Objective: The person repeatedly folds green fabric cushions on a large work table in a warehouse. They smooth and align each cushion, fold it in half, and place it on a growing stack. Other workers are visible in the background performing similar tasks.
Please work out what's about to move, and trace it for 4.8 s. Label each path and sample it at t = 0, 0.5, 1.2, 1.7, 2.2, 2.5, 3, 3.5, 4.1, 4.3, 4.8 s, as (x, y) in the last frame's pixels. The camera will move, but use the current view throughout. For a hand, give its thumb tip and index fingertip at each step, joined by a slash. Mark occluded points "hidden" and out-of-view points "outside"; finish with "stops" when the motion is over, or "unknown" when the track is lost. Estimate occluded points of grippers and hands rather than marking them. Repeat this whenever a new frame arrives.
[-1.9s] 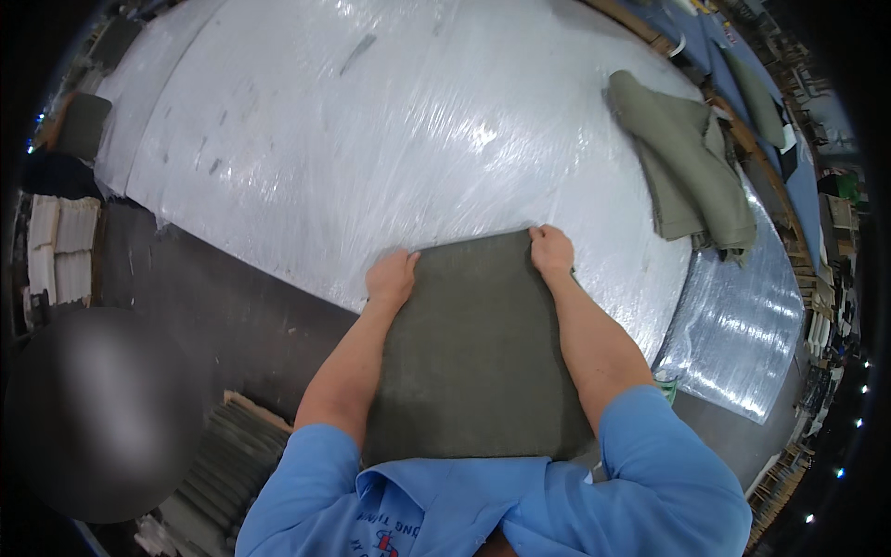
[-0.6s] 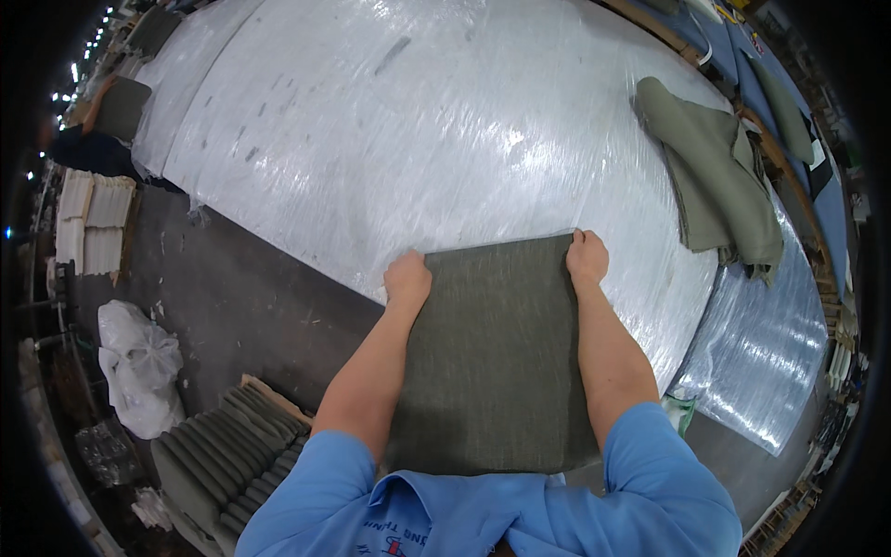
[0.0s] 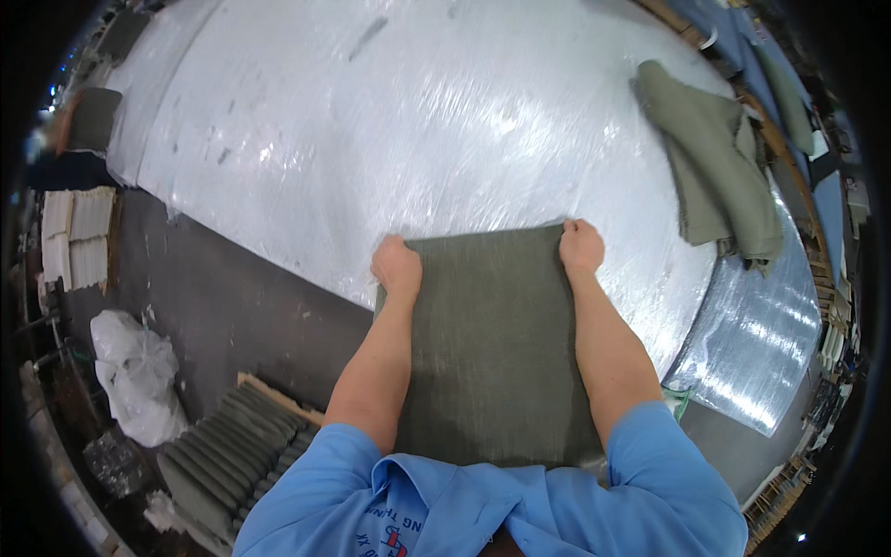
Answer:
olive green fabric cushion: (490, 345) (498, 354) (499, 353) (537, 400) (579, 395) (644, 416) (533, 433) (532, 379) (524, 359) (531, 361) (530, 352)
left hand: (400, 238)/(398, 244) (440, 340)/(439, 308) (385, 291)/(387, 277) (389, 424)/(418, 399) (398, 472)/(401, 436) (384, 489)/(383, 450) (409, 466)/(400, 441) (461, 415)/(474, 378) (499, 281)/(493, 249) (505, 262)/(499, 249) (505, 232)/(500, 235)
right hand: (569, 219)/(571, 228) (526, 338)/(528, 301) (569, 241)/(560, 239) (587, 479)/(571, 428) (635, 424)/(651, 397) (668, 444)/(719, 392) (523, 450)/(499, 425) (560, 460)/(521, 422) (576, 248)/(576, 246) (579, 245)/(575, 250) (577, 235)/(572, 244)

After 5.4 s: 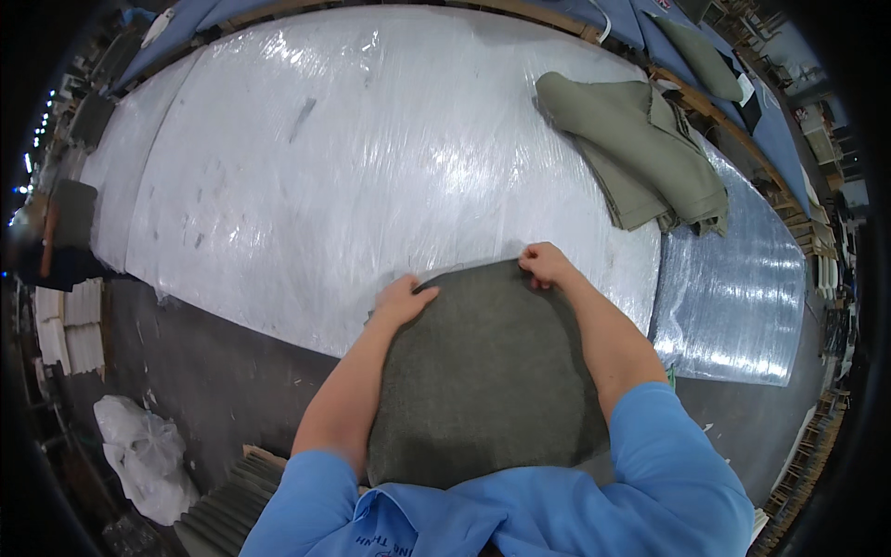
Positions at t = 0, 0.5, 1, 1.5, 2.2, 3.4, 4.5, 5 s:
olive green fabric cushion: (482, 373) (472, 371) (477, 365) (482, 362) (483, 356) (474, 327) (475, 389) (450, 359)
left hand: (427, 286)/(417, 284) (396, 285)/(388, 294) (397, 279)/(390, 287) (396, 278)/(391, 285) (395, 278)/(390, 286) (341, 308)/(374, 305) (373, 460)/(378, 436) (306, 371)/(321, 354)
right hand: (520, 260)/(520, 267) (534, 247)/(534, 255) (533, 241)/(536, 246) (533, 236)/(536, 239) (524, 238)/(527, 244) (575, 231)/(547, 246) (668, 232)/(631, 240) (608, 220)/(587, 227)

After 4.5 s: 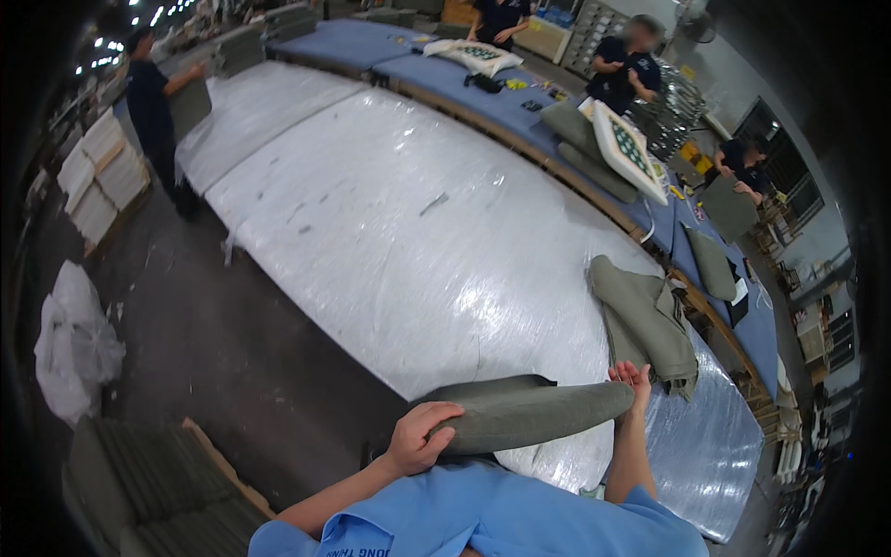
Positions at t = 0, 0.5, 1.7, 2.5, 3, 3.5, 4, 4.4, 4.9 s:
olive green fabric cushion: (518, 415) (515, 385) (515, 409) (543, 411) (545, 420) (540, 427) (547, 432) (535, 427) (528, 428)
left hand: (450, 428)/(461, 412) (428, 350)/(439, 346) (390, 397)/(429, 393) (466, 427)/(472, 415) (502, 438)/(499, 413) (496, 438)/(481, 411) (481, 455)/(471, 441) (481, 454)/(478, 452) (470, 462)/(471, 461)
right hand: (648, 360)/(625, 361) (620, 337)/(605, 343) (638, 365)/(613, 369) (645, 346)/(640, 354) (536, 387)/(520, 369) (459, 391)/(462, 390) (452, 435)/(453, 432) (445, 436)/(451, 433) (435, 450)/(444, 444)

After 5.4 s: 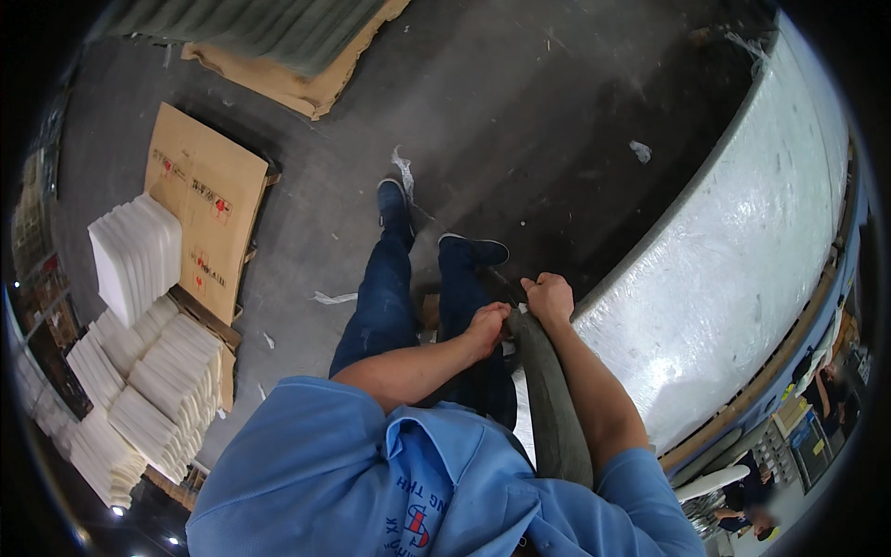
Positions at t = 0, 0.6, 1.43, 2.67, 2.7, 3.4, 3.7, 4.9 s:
olive green fabric cushion: (551, 401) (558, 404) (555, 407) (518, 412) (517, 417) (499, 418) (502, 426) (519, 442)
left hand: (510, 302)/(515, 304) (513, 303)/(520, 311) (509, 284)/(518, 310) (525, 279)/(519, 296) (524, 283)/(517, 300) (540, 328)/(538, 330) (535, 318)/(522, 327) (429, 168)/(426, 152)
right hand: (522, 278)/(537, 290) (527, 275)/(538, 298) (533, 285)/(537, 289) (542, 280)/(543, 283) (543, 283)/(543, 286) (559, 267)/(558, 271) (626, 496)/(630, 495) (526, 496)/(522, 487)

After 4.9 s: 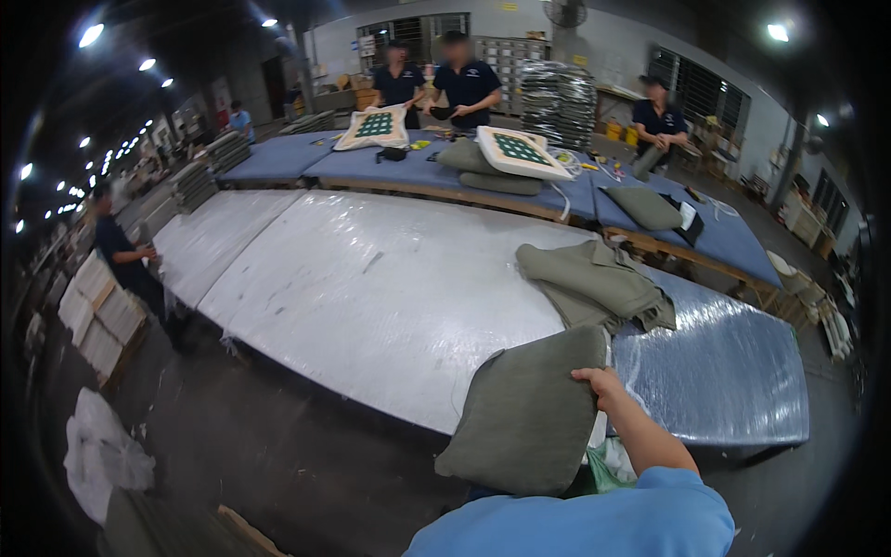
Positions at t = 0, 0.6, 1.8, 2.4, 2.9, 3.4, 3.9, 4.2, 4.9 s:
olive green fabric cushion: (529, 414) (456, 350) (456, 373) (444, 368) (477, 357) (480, 347) (477, 353) (471, 344) (479, 357)
left hand: (357, 534)/(356, 535) (366, 530)/(369, 528) (416, 420)/(382, 394) (413, 400)/(383, 379) (419, 403)/(409, 391) (418, 394)/(397, 376) (402, 397)/(399, 392) (415, 402)/(396, 370) (430, 419)/(408, 395)
right hand: (573, 372)/(581, 371) (484, 343)/(474, 303) (456, 387)/(432, 357) (454, 382)/(425, 355) (446, 415)/(423, 381) (430, 396)/(414, 367) (424, 405)/(408, 380) (411, 383)/(403, 363) (417, 399)/(416, 379)

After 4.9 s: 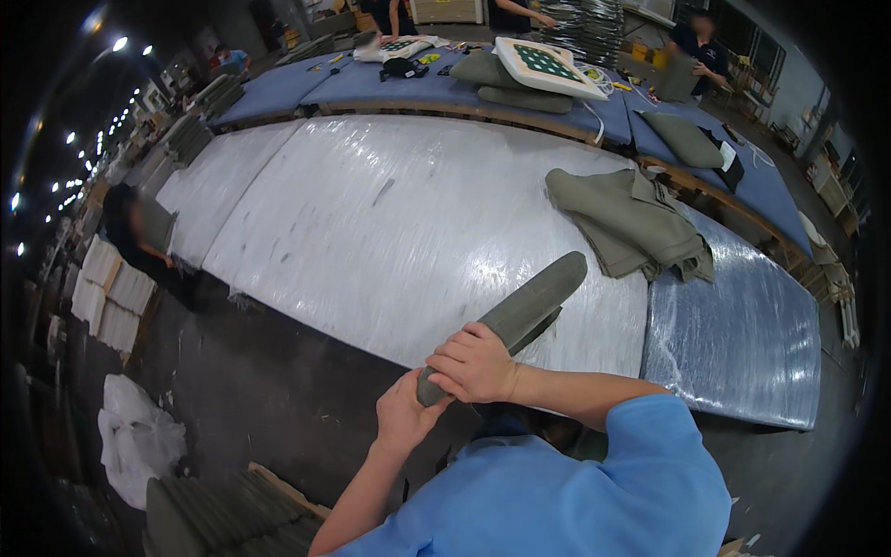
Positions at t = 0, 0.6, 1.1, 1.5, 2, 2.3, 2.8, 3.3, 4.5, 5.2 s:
olive green fabric cushion: (504, 329) (492, 331) (492, 306) (505, 290) (513, 293) (517, 286) (496, 306) (510, 361) (527, 394) (525, 392)
left hand: (451, 399)/(424, 373) (463, 388)/(433, 338) (532, 315)/(510, 272) (512, 311)/(489, 282) (524, 321)/(500, 288) (527, 315)/(499, 281) (539, 322)/(511, 292) (483, 364)/(484, 357) (465, 333)/(462, 340) (464, 325)/(459, 337)
right hand: (434, 385)/(432, 361) (525, 283)/(537, 272) (528, 250)/(532, 259) (566, 232)/(542, 244) (592, 250)/(553, 257) (571, 253)/(554, 246) (560, 257)/(558, 261) (575, 293)/(594, 291) (492, 312)/(502, 316) (484, 306)/(494, 310)

